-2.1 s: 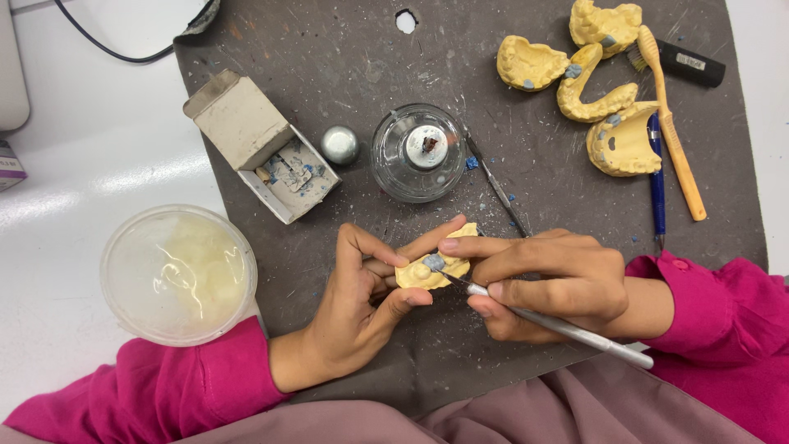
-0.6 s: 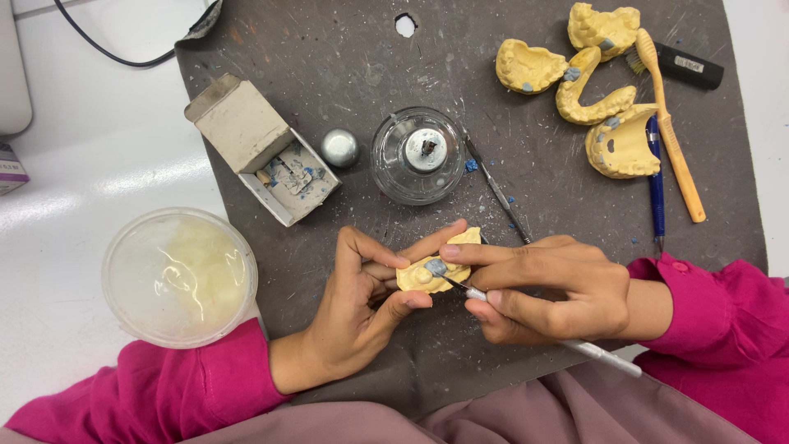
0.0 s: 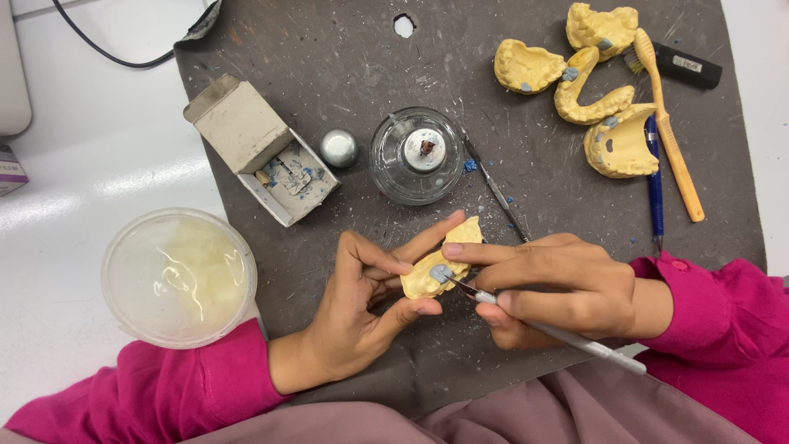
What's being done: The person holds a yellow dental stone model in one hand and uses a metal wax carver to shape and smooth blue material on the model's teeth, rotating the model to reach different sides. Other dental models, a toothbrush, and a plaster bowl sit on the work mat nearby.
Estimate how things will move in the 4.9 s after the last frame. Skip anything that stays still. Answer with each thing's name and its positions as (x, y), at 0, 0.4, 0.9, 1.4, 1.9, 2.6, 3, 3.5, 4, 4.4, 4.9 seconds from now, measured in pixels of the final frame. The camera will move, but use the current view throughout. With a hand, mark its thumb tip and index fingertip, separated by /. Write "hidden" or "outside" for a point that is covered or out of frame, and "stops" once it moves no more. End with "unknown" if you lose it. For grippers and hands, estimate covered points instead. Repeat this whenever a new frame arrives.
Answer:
silver metal wax carving knife: (547, 326) (555, 328) (543, 334) (558, 301) (553, 299) (555, 295) (556, 294) (554, 296) (554, 296) (558, 299) (559, 302)
left hand: (427, 301)/(395, 268) (431, 314)/(392, 277) (425, 311)/(389, 277) (408, 274)/(410, 233) stops
right hand: (478, 306)/(502, 294) (484, 313)/(505, 295) (477, 308)/(498, 305) (482, 298)/(500, 280) (475, 296)/(494, 275) (478, 290)/(495, 274) (478, 290)/(494, 273) (478, 293)/(494, 276) stops

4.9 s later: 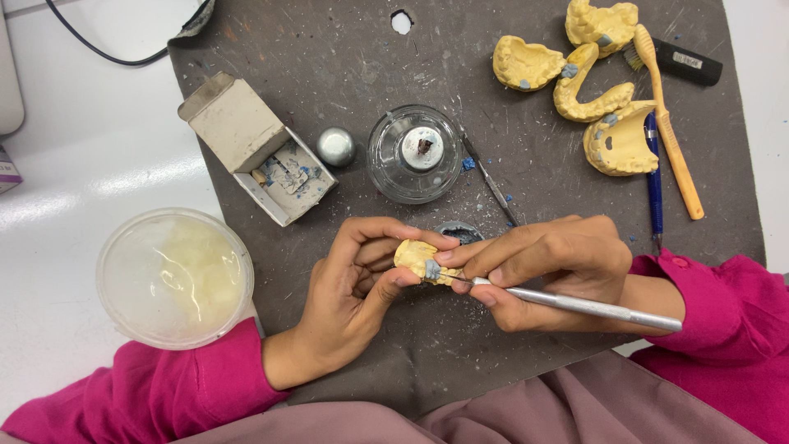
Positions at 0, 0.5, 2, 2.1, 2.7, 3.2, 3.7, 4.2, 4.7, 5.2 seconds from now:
yellow partial dental model with blue wax: (428, 263) (428, 261) (414, 287) (414, 287) (414, 279) (435, 256) stops
silver metal wax carving knife: (560, 301) (561, 299) (541, 305) (539, 305) (541, 312) (565, 307) stops
left hand: (407, 272)/(406, 232) (408, 268)/(411, 228) (402, 245)/(440, 245) (401, 245)/(439, 246) (392, 242)/(428, 233) (407, 266)/(402, 232) (411, 268)/(403, 234) (409, 265)/(402, 234) (406, 262)/(404, 232) (406, 258)/(404, 226)
right hand: (479, 296)/(495, 278) (483, 283)/(500, 273) (461, 299)/(479, 282) (460, 299)/(477, 283) (464, 293)/(482, 284) (482, 282)/(502, 271) (479, 284)/(497, 270) stops

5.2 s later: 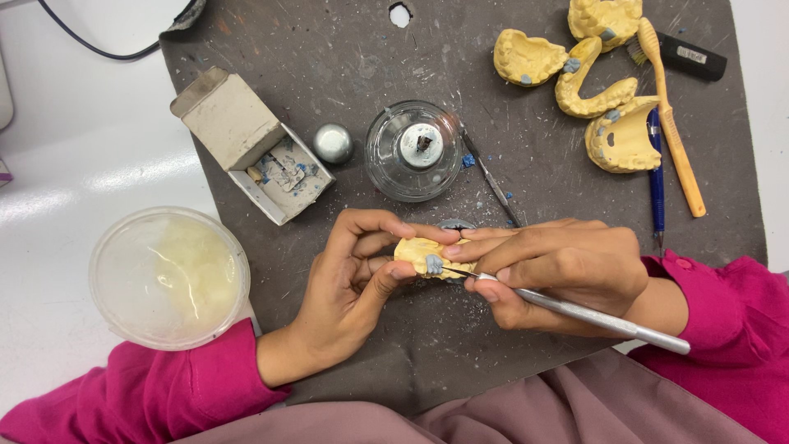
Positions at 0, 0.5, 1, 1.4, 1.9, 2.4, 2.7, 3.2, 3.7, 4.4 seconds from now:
silver metal wax carving knife: (566, 307) (565, 312) (566, 311) (569, 311) (570, 301) (572, 301) (574, 300) (596, 318) (570, 342) (569, 342)
left hand: (404, 260)/(402, 228) (401, 262)/(402, 229) (404, 268)/(402, 235) (404, 266)/(404, 233) (405, 267)/(405, 233) (407, 268)/(407, 234) (407, 268)/(407, 233) (409, 282)/(398, 245) (433, 322)/(398, 287) (436, 324)/(403, 294)
right hand: (478, 292)/(495, 273) (478, 294)/(493, 276) (478, 296)/(498, 275) (482, 297)/(499, 277) (483, 291)/(503, 274) (483, 292)/(503, 275) (486, 288)/(506, 276) (497, 301)/(522, 280) (501, 312)/(538, 303) (495, 324)/(533, 310)

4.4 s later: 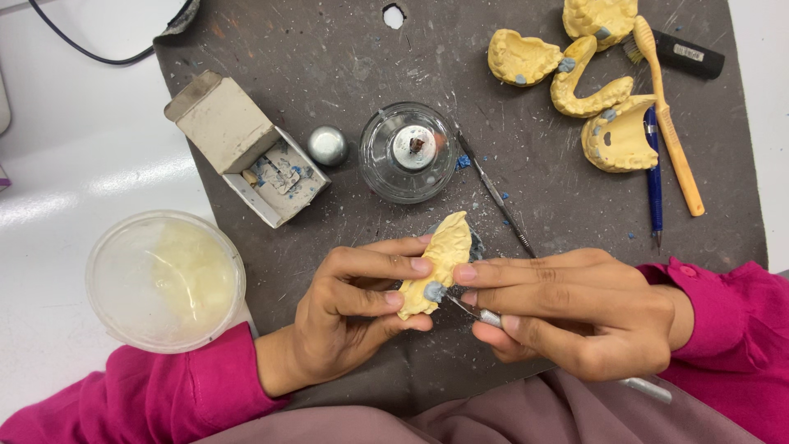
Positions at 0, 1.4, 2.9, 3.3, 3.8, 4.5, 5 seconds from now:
right hand: (484, 329)/(521, 314) (488, 320)/(517, 310) (491, 313)/(532, 309) (486, 319)/(532, 312) (487, 323)/(552, 330) (490, 332)/(502, 319) (486, 311)/(530, 313)

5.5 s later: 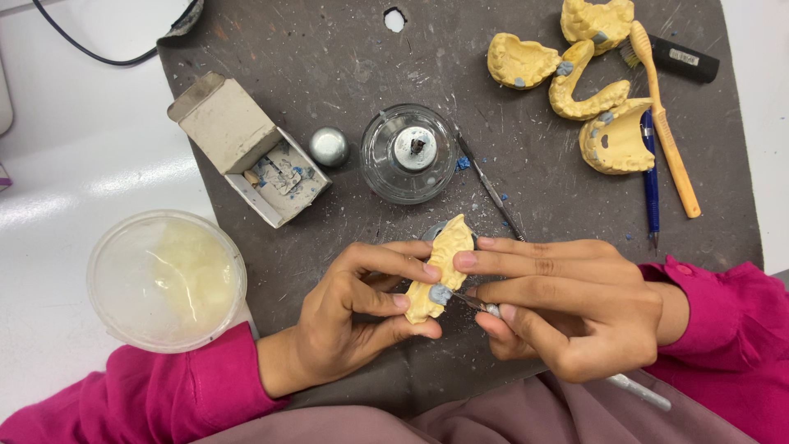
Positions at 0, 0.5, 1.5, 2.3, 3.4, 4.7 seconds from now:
silver metal wax carving knife: (560, 347) (577, 347) (554, 354) (560, 356) (555, 358) (563, 358)
left hand: (434, 338)/(391, 299) (438, 331)/(397, 299) (436, 326)/(403, 305) (437, 325)/(403, 312) (441, 333)/(401, 307) (439, 319)/(408, 292)

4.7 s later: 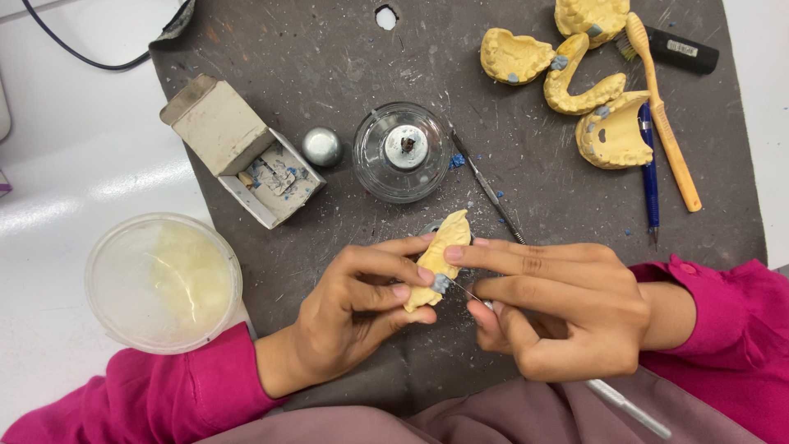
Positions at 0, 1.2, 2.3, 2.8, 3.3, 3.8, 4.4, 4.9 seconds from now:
yellow partial dental model with blue wax: (439, 261) (425, 250) stops
silver metal wax carving knife: (558, 358) (554, 319) (550, 315) (548, 313) (552, 313) stops
left hand: (432, 319)/(397, 290) (394, 252)/(399, 221) (395, 252)/(392, 228) (394, 253)/(392, 230) (396, 254)/(393, 230) (397, 255)/(394, 231) (397, 256)/(392, 230) (400, 262)/(393, 232)
right hand: (472, 298)/(539, 313) (464, 291)/(482, 274) (462, 289)/(467, 270) (460, 289)/(469, 270) (465, 287)/(474, 269) stops

